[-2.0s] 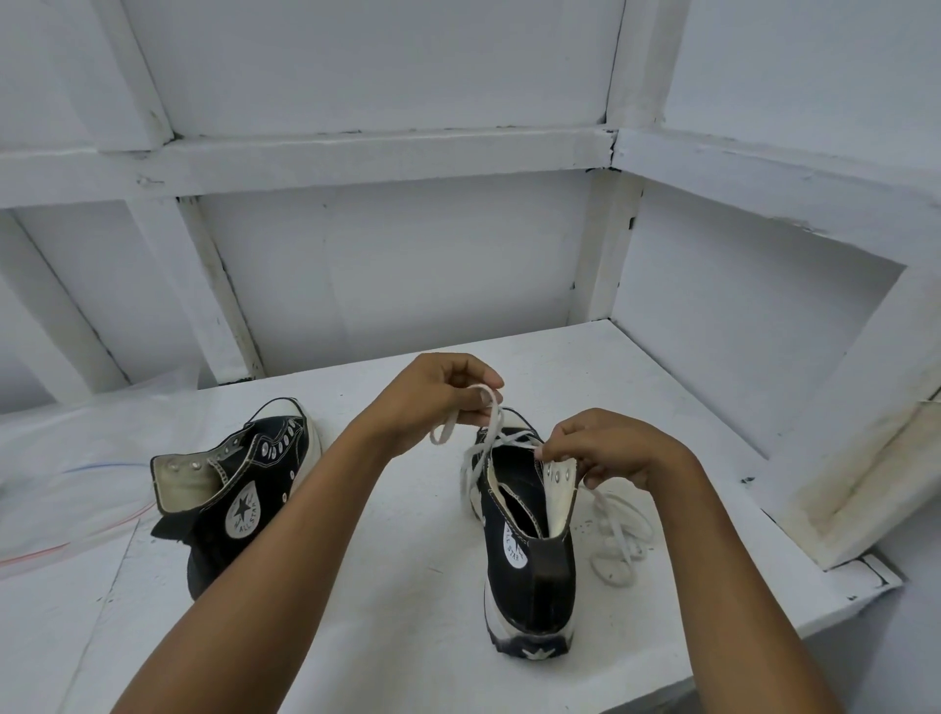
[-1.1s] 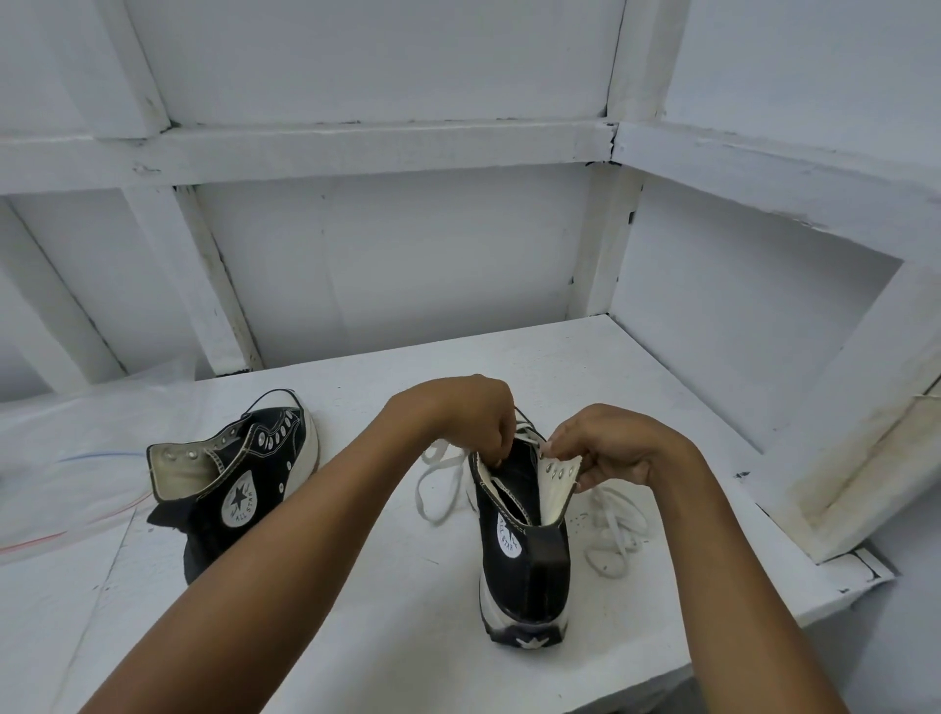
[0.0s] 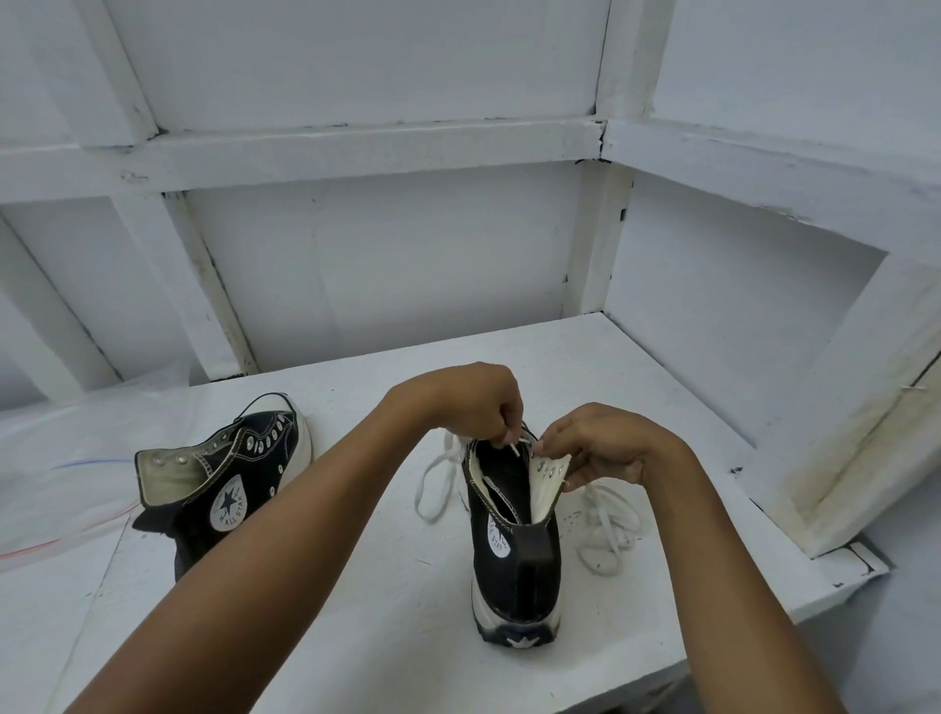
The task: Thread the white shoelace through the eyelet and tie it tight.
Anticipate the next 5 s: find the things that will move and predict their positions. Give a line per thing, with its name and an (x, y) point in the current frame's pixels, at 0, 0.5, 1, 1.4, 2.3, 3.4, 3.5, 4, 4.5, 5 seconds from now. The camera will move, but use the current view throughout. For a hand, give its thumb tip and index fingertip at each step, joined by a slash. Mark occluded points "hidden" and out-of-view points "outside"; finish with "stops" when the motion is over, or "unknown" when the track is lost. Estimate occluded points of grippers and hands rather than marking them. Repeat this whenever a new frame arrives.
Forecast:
white shoelace: (443, 464) (529, 445) (521, 440) (510, 437) (521, 436) (558, 479) (568, 483) (568, 484) (585, 493) (578, 471)
left hand: (502, 433)/(509, 440) (521, 440)/(524, 446) (499, 445)/(479, 423) (499, 438)/(446, 437) (494, 451)/(446, 440) (511, 421)/(485, 444) (516, 427)/(495, 447) (519, 428)/(513, 443) (520, 425)/(510, 450) (521, 434)/(507, 446)
right hand: (536, 455)/(535, 465) (534, 450)/(538, 463) (555, 411)/(557, 411) (545, 459)/(556, 477) (573, 370)/(593, 393) (531, 443)/(548, 472) (534, 455)/(542, 472) (540, 429)/(540, 459) (529, 456)/(537, 468) (545, 451)/(545, 443)

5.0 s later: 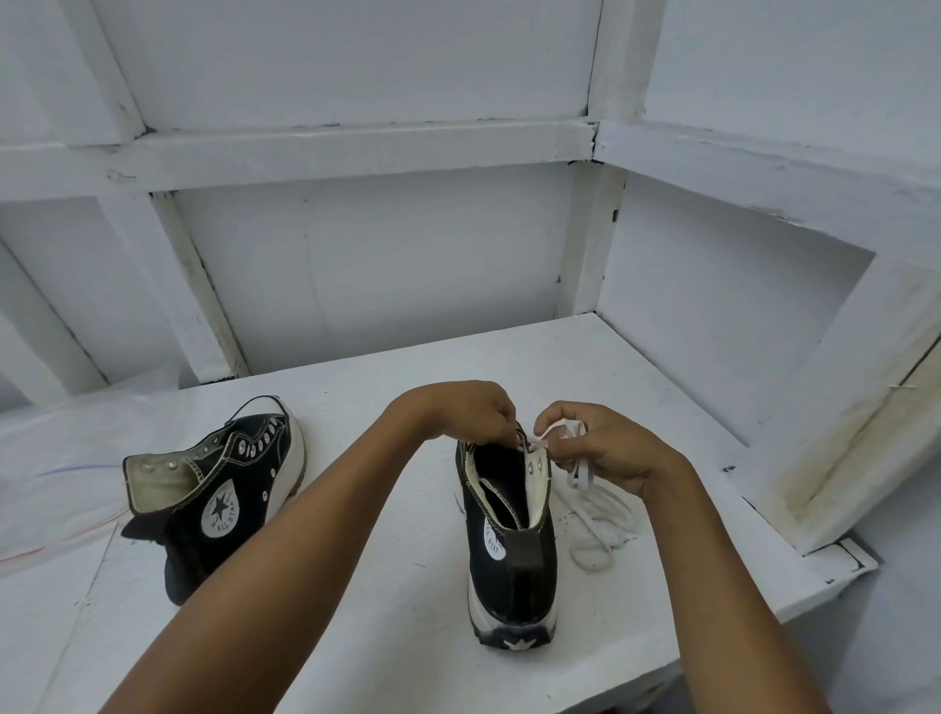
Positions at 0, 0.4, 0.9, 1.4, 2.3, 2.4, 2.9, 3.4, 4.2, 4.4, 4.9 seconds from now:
white shoelace: (573, 471) (584, 489) (584, 517) (590, 519) (563, 435) (558, 433) (536, 427) (501, 440) (476, 440) (477, 433) (489, 438)
left hand: (516, 435)/(503, 447) (515, 434)/(501, 442) (510, 431)/(499, 439) (508, 430)/(500, 435) (511, 354)/(510, 357) (510, 360)/(504, 368) (496, 376)/(490, 386) (482, 435)/(456, 461) (470, 434)/(463, 459) (447, 435)/(450, 449) (454, 453)/(445, 469)
right hand: (540, 452)/(540, 444) (536, 461)/(539, 469) (554, 467)/(546, 480) (591, 501)/(595, 492) (527, 328)/(536, 335) (519, 330)/(530, 337) (516, 379)/(504, 378) (500, 436)/(496, 440) (476, 448)/(481, 448) (475, 453)/(489, 435) (523, 447)/(543, 456)

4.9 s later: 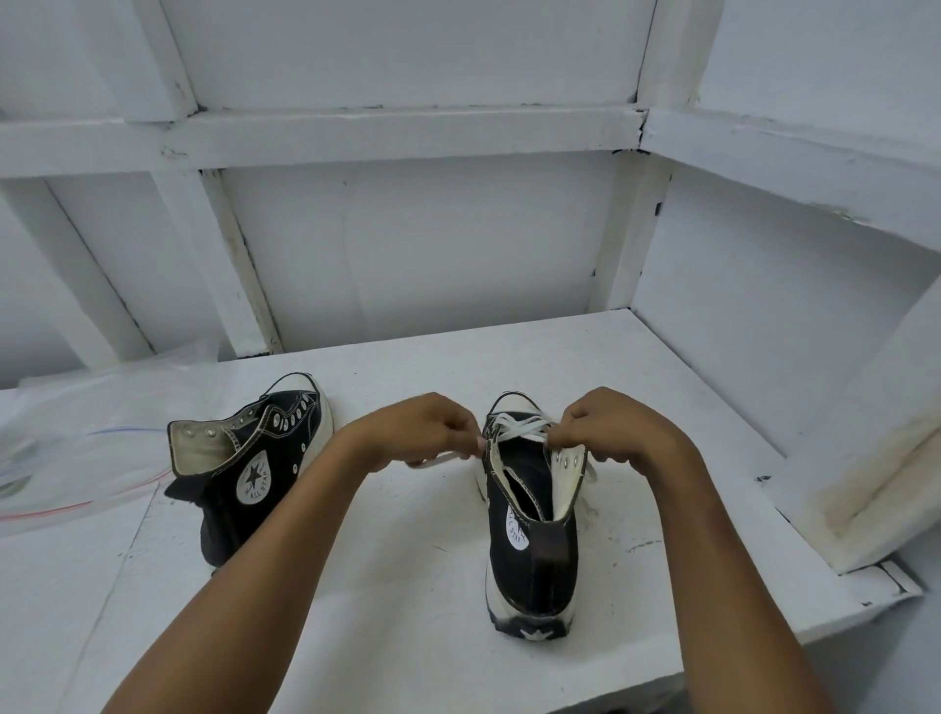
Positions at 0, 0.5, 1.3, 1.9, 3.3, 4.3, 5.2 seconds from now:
left hand: (480, 441)/(469, 456) (465, 395)/(452, 405) (484, 429)/(479, 435) (479, 391)/(481, 405) (473, 438)/(476, 457) (393, 424)/(396, 429) (439, 460)/(460, 457)
right hand: (550, 440)/(569, 450) (547, 440)/(570, 427) (543, 424)/(553, 432) (563, 452)/(556, 448) (530, 438)/(559, 435) (541, 446)/(558, 456) (545, 452)/(559, 458)

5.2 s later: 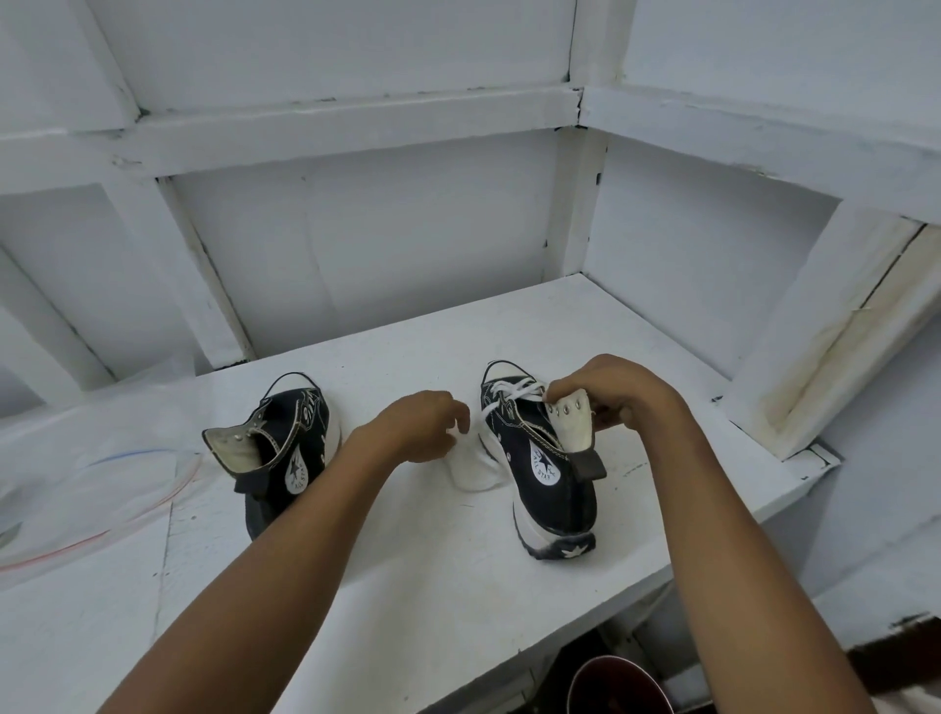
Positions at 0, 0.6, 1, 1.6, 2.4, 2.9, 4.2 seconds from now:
white shoelace: (500, 395) (504, 394) (515, 391) (472, 446) (471, 446) (524, 390) (534, 391)
left hand: (449, 430)/(465, 425) (442, 377)/(454, 375) (521, 367)/(516, 366) (537, 400)/(535, 393) (553, 396)/(545, 389) (484, 373)/(482, 361) (490, 367)/(514, 366)
right hand: (549, 403)/(562, 405) (558, 405)/(562, 410) (561, 407)/(558, 412) (559, 409)/(560, 416) (571, 400)/(564, 398) (572, 408)/(587, 421) (579, 356)/(593, 368)

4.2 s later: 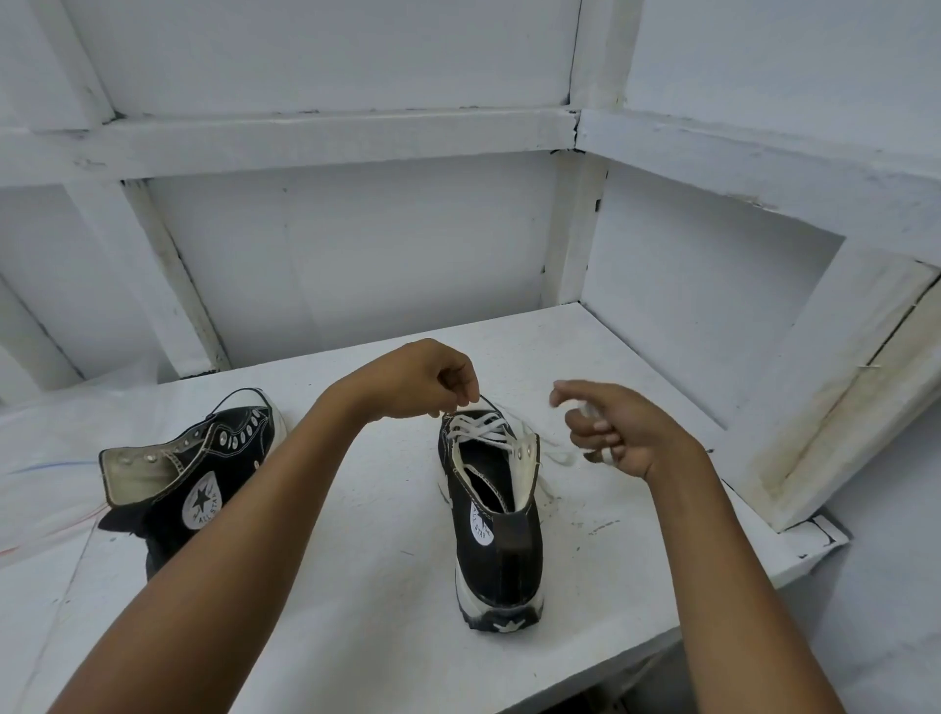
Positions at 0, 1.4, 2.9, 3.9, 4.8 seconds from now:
left hand: (446, 399)/(472, 400) (479, 421)/(489, 419) (463, 432)/(452, 456) (406, 394)/(416, 415) (441, 394)/(419, 406)
right hand: (541, 394)/(551, 410) (536, 458)/(538, 467) (485, 440)/(488, 439) (489, 450)/(495, 421) (522, 460)/(540, 454)

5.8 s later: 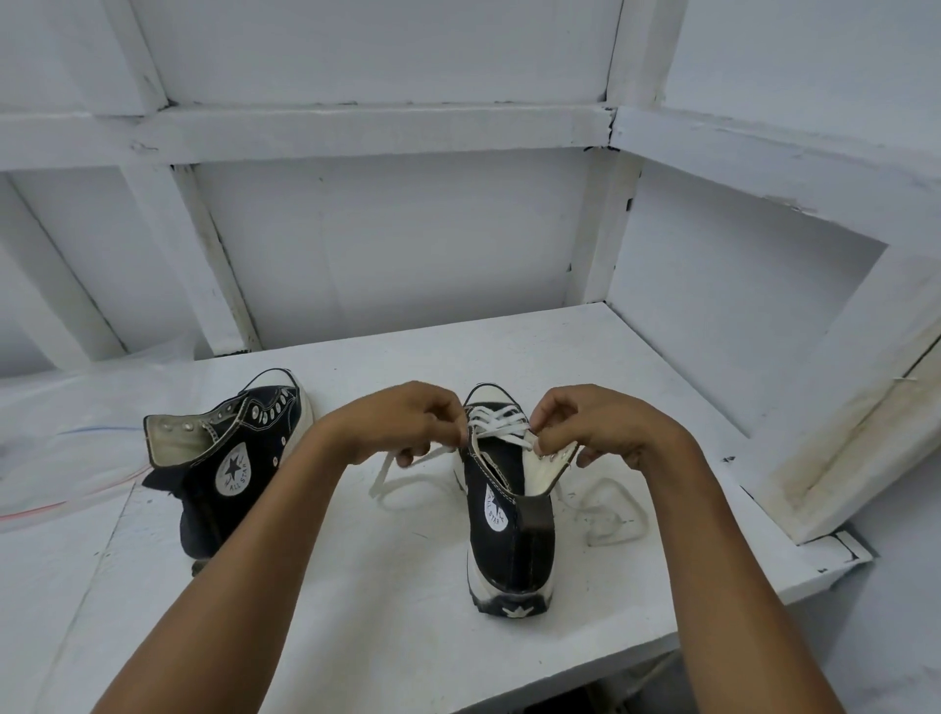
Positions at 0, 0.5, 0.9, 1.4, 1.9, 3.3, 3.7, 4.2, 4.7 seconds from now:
white shoelace: (496, 424) (491, 424) (493, 424) (490, 425) (490, 425) (521, 439) (524, 438) (500, 424) (492, 418)
left hand: (459, 439)/(461, 440) (460, 445)/(462, 458) (462, 439)/(457, 457) (435, 483)/(437, 473) (439, 388)/(425, 414) (509, 440)/(511, 431) (515, 441)/(515, 432) (487, 387)/(480, 397) (443, 362)/(430, 365)
right hand: (539, 452)/(530, 432) (508, 427)/(517, 431) (521, 443)/(544, 436) (533, 446)/(548, 456) (533, 444)/(545, 455) (537, 447)/(537, 455) (544, 445)/(538, 458) (575, 373)/(582, 384) (543, 416)/(574, 436)

